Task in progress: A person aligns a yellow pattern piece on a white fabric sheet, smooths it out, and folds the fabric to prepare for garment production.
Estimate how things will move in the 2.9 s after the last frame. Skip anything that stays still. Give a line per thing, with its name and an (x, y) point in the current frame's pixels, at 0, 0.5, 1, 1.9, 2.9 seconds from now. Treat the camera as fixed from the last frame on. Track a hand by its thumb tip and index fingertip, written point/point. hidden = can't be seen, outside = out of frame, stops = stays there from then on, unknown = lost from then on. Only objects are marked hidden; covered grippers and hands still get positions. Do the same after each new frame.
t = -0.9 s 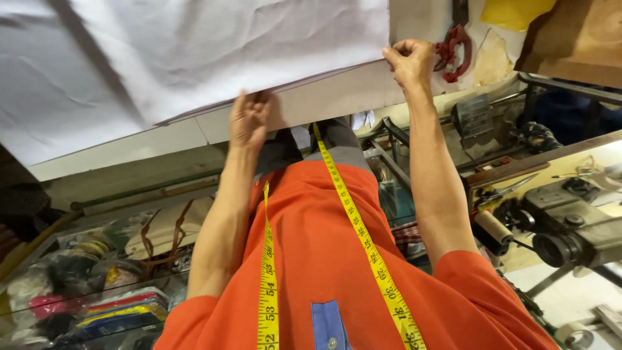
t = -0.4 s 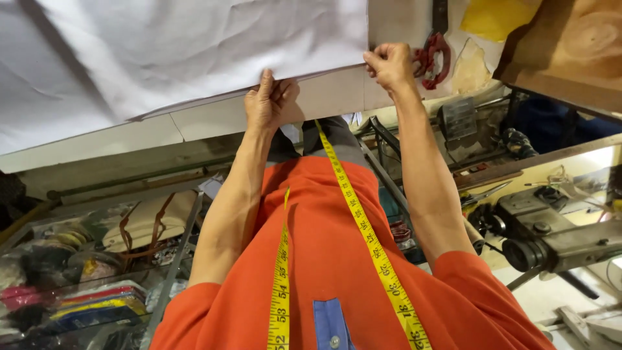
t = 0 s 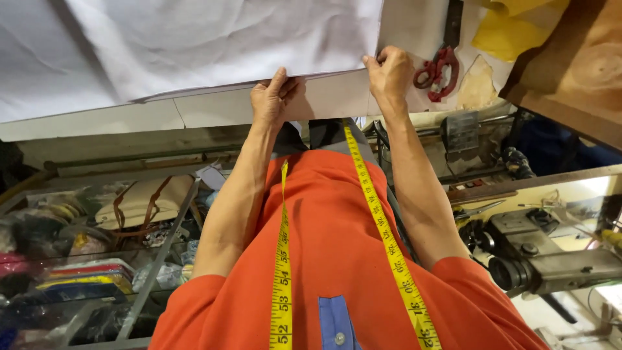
white fabric sheet: (190, 47) (198, 51) (193, 59) (241, 49) (254, 28)
left hand: (284, 69)/(287, 77) (291, 72)/(292, 81) (299, 73)/(297, 81) (231, 83)/(235, 96) (184, 94)/(193, 104)

